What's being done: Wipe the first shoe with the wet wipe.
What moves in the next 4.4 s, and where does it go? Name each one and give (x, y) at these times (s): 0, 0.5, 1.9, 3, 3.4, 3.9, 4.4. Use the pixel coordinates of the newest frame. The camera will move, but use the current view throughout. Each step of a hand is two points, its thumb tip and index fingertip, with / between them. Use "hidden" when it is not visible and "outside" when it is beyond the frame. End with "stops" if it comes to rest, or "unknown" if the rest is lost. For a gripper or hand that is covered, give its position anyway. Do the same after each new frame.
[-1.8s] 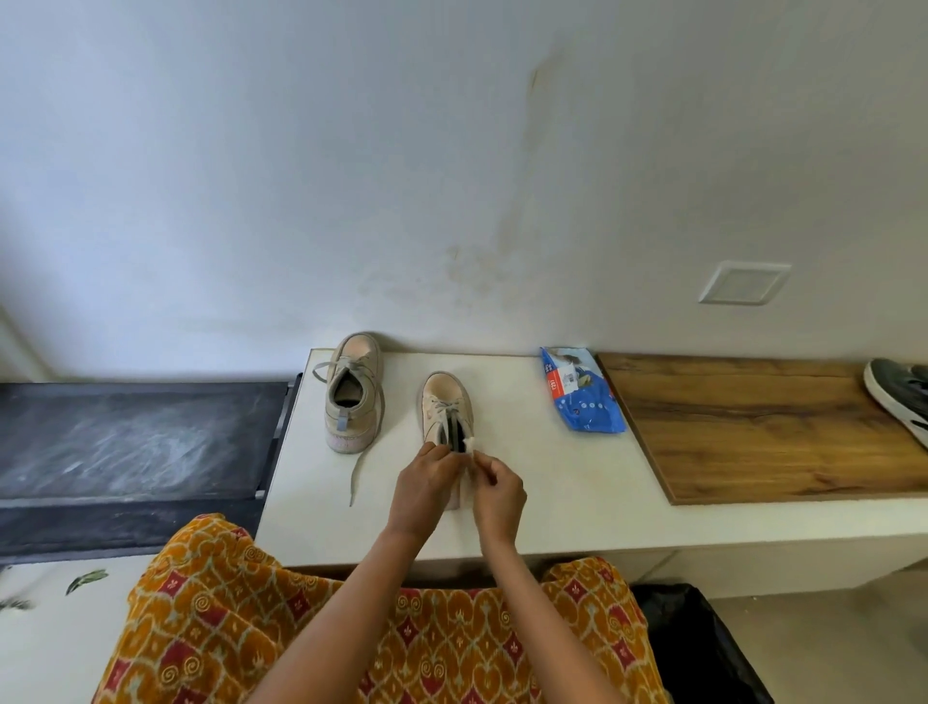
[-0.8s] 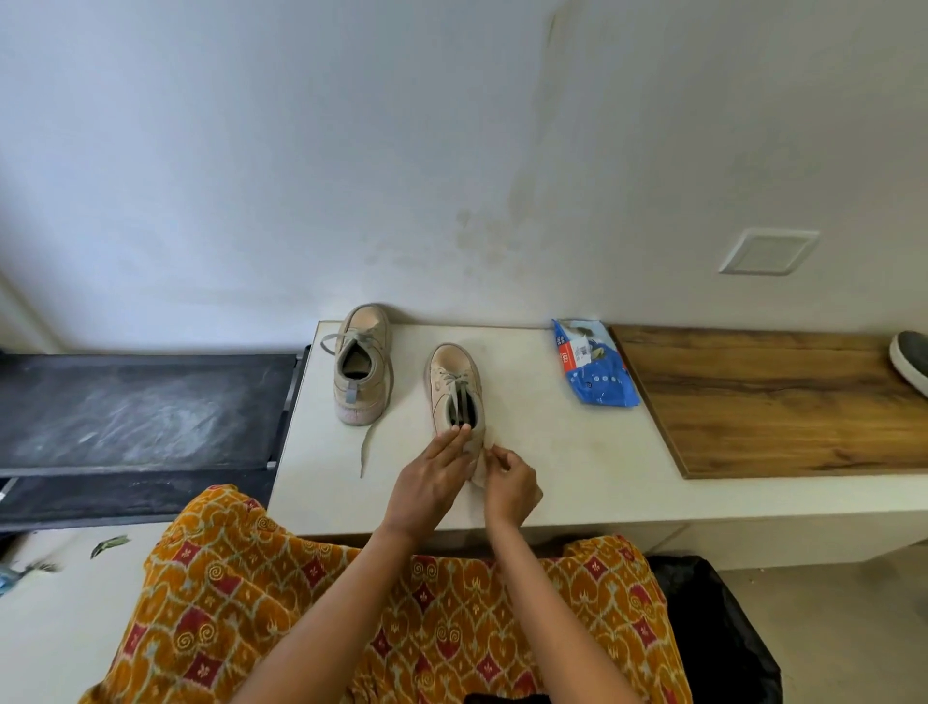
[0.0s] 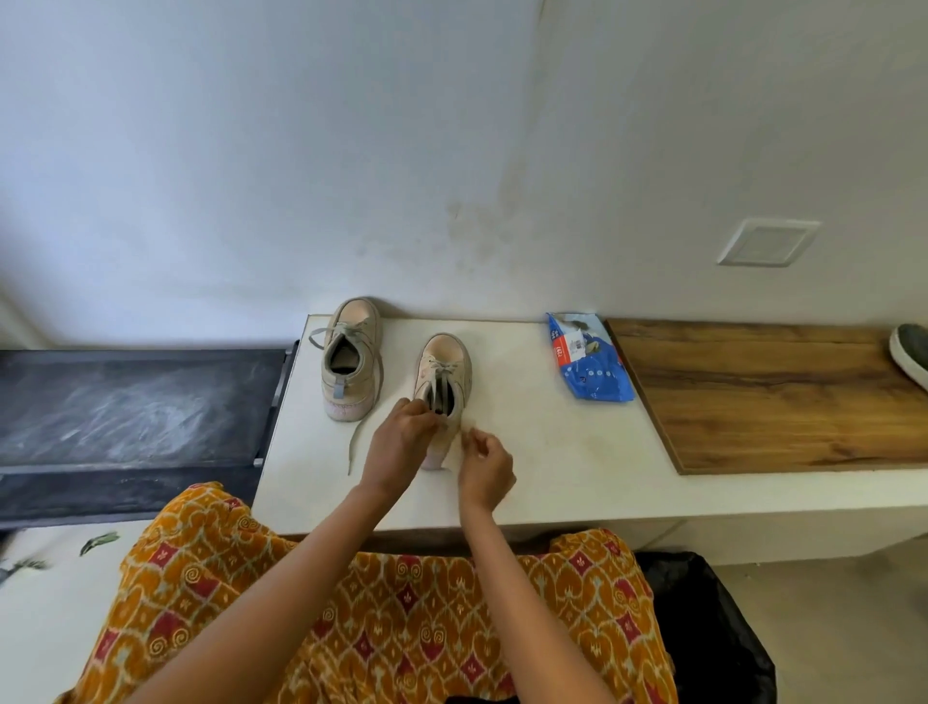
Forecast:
beige lace-up sneaker: (442, 389) (444, 385) (437, 389) (445, 382) (444, 384) (453, 379) (464, 371)
crumpled off-white wet wipe: (465, 433) (466, 405) (404, 430) (413, 373) (416, 366) (436, 366) (446, 354)
left hand: (440, 432)/(444, 422) (453, 437)/(458, 418) (428, 454)/(432, 452) (425, 396)/(419, 378) (435, 395)/(426, 375) (457, 394)/(445, 372) (466, 390)/(460, 361)
right hand: (465, 433)/(464, 431) (466, 417)/(466, 416) (445, 418)/(445, 408) (447, 415)/(449, 406) (458, 415)/(457, 406) (489, 399)/(483, 386) (483, 400)/(483, 385)

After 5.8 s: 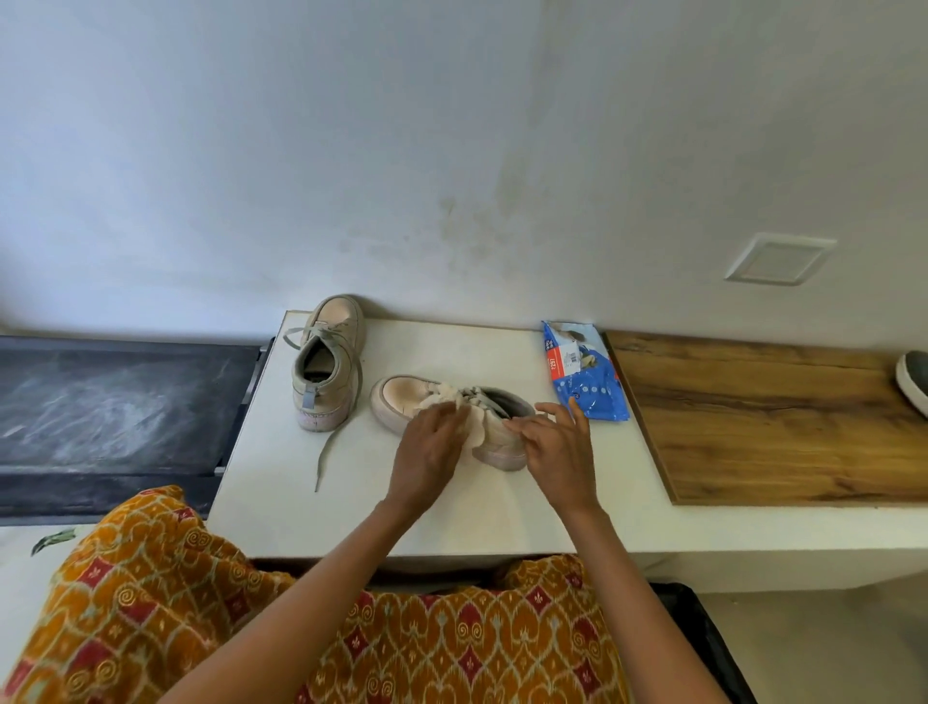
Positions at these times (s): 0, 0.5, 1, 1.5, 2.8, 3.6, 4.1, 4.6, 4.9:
crumpled off-white wet wipe: (455, 406) (451, 389) (450, 399) (459, 406) (422, 393) (406, 381) (373, 392) (417, 393) (431, 397)
left hand: (461, 432)/(462, 407) (483, 440)/(467, 394) (448, 427)/(450, 412) (448, 432)/(458, 416) (413, 423)/(421, 418) (422, 402)/(405, 370) (395, 407)/(377, 383) (441, 423)/(420, 388) (441, 430)/(435, 392)
right hand: (523, 433)/(511, 422) (493, 444)/(497, 415) stops

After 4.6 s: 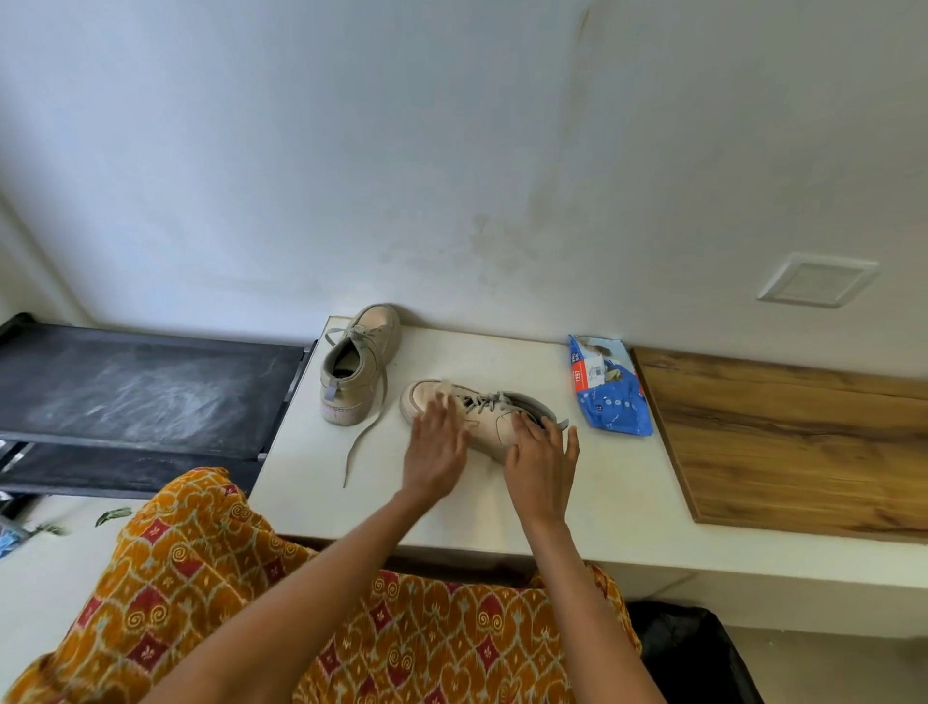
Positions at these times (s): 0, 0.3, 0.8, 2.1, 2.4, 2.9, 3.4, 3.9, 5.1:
beige lace-up sneaker: (480, 420) (481, 419) (480, 417) (478, 423) (478, 428) (445, 411) (442, 414) (440, 419) (456, 397)
crumpled off-white wet wipe: (442, 393) (455, 398) (430, 386) (436, 393) (443, 397) (482, 422) (443, 395) (431, 402) (433, 352)
left hand: (463, 422)/(445, 390) (463, 430)/(459, 394) (443, 402)/(444, 406) (435, 412)/(439, 415) (450, 414)/(453, 409) (484, 441)/(491, 434) (440, 407)/(438, 400) (421, 421)/(425, 431) (424, 363)/(430, 362)
right hand: (515, 448)/(517, 418) (513, 448)/(517, 419) (512, 448)/(516, 419) (527, 444)/(523, 417) (536, 438)/(540, 424) (490, 451)/(492, 453) (465, 446)/(465, 432) stops

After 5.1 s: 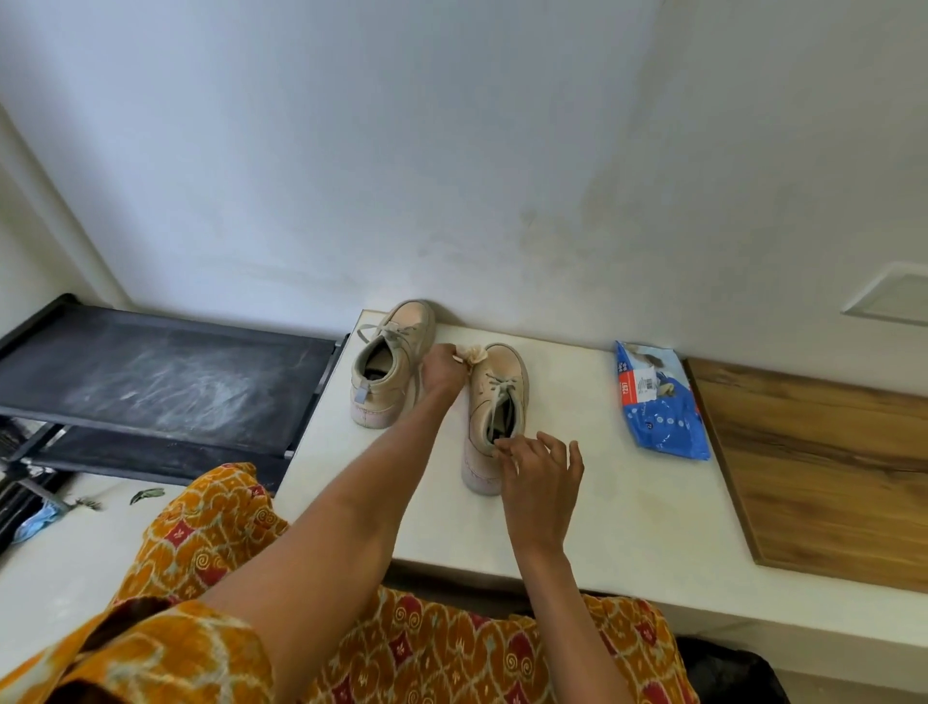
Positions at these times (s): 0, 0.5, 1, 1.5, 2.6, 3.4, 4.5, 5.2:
crumpled off-white wet wipe: (470, 356) (461, 421) (456, 380) (486, 486) (456, 436) (540, 480) (515, 471) (523, 470)
left hand: (460, 366)/(466, 366) (459, 440)/(451, 451) (447, 395)/(448, 406) (469, 485)/(480, 480) (445, 450)/(454, 455) (478, 483)/(489, 460) (511, 460)/(503, 448) (493, 457)/(499, 457)
right hand: (495, 460)/(502, 448) (497, 460)/(500, 448) (498, 457)/(501, 445) (497, 458)/(501, 445) (499, 453)/(502, 440) (553, 480)/(551, 475) (511, 477)/(514, 472) (531, 477)/(534, 472)

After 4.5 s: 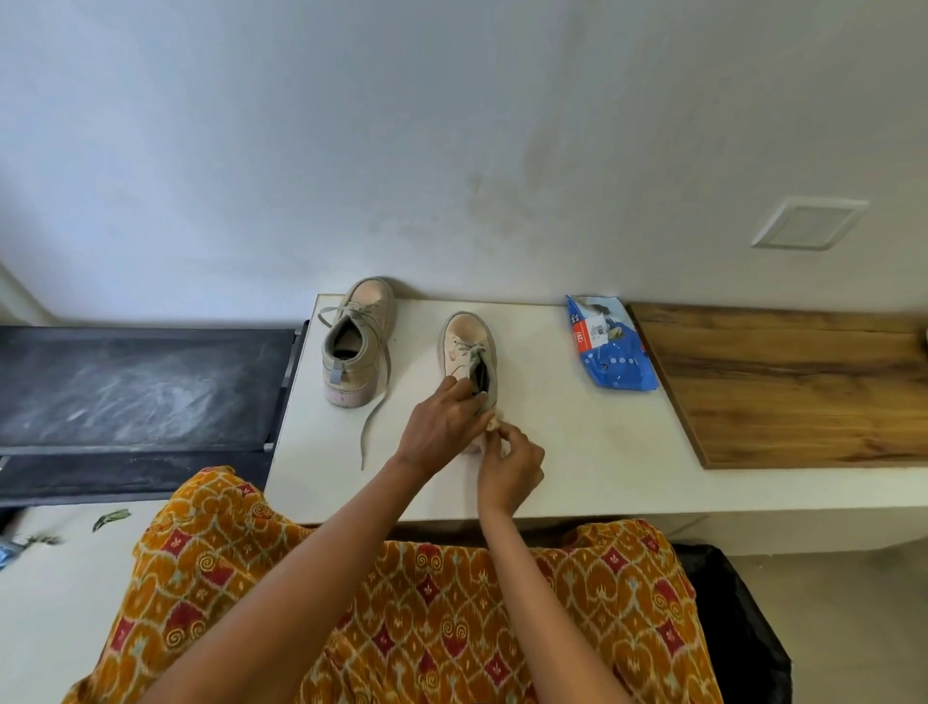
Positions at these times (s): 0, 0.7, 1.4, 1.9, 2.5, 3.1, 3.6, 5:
beige lace-up sneaker: (470, 372) (480, 375) (488, 381) (469, 379) (463, 377) (464, 378) (459, 396) (457, 399)
crumpled off-white wet wipe: (494, 424) (500, 423) (504, 412) (488, 402) (505, 386) (502, 370) (512, 362) (477, 383)
left hand: (491, 412)/(481, 404) (473, 414)/(479, 412) (485, 413)/(473, 420) (431, 423)/(444, 403) (429, 394)/(431, 401) (436, 396)/(441, 400) (420, 388)/(416, 387) (425, 392)/(423, 391)
right hand: (491, 430)/(494, 425) (509, 428)/(511, 423) (512, 418)/(510, 415) (499, 406)/(497, 406) (526, 383)/(521, 385) (519, 373)/(521, 378) (520, 376)/(523, 372) (477, 402)/(480, 400)

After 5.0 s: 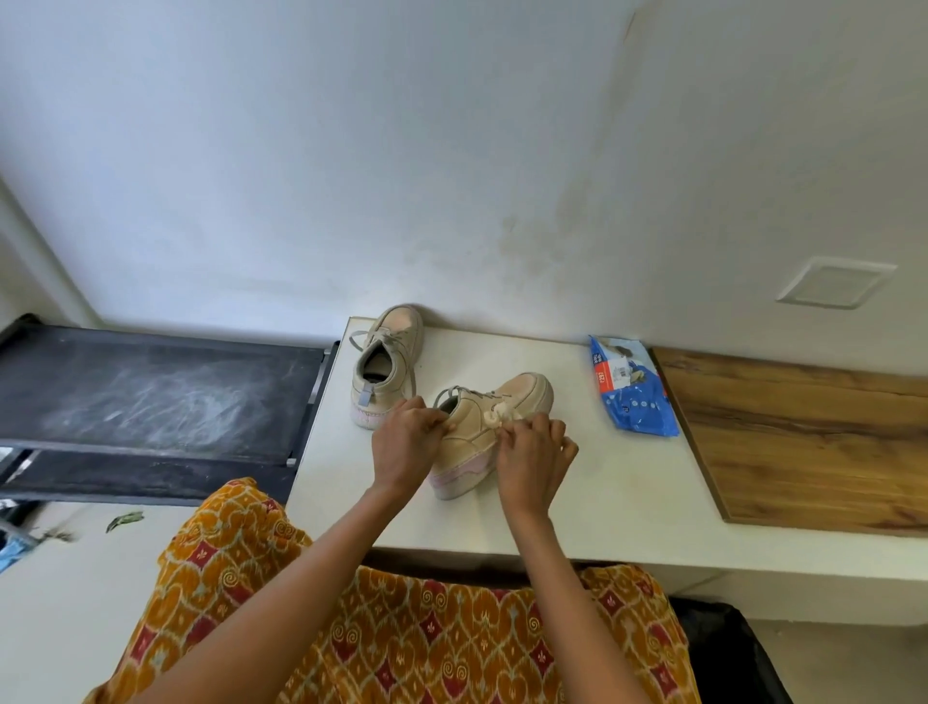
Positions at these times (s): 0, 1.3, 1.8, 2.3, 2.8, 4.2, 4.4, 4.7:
beige lace-up sneaker: (481, 431) (476, 429) (505, 441) stops
crumpled off-white wet wipe: (500, 417) (528, 378) (526, 442) (561, 433) (553, 417) (550, 396) (568, 402) (556, 433)
left hand: (450, 421)/(448, 420) (446, 432)/(448, 416) (470, 466)/(488, 437) (451, 473)/(485, 435) (444, 466)/(482, 430) (462, 466)/(482, 434) stops
right hand: (499, 435)/(503, 433) (535, 387)/(535, 388) (520, 454)/(517, 453) (572, 436)/(568, 434) (576, 405)/(575, 406) (568, 404)/(557, 392) (579, 419)/(576, 407) (547, 461)/(548, 446)

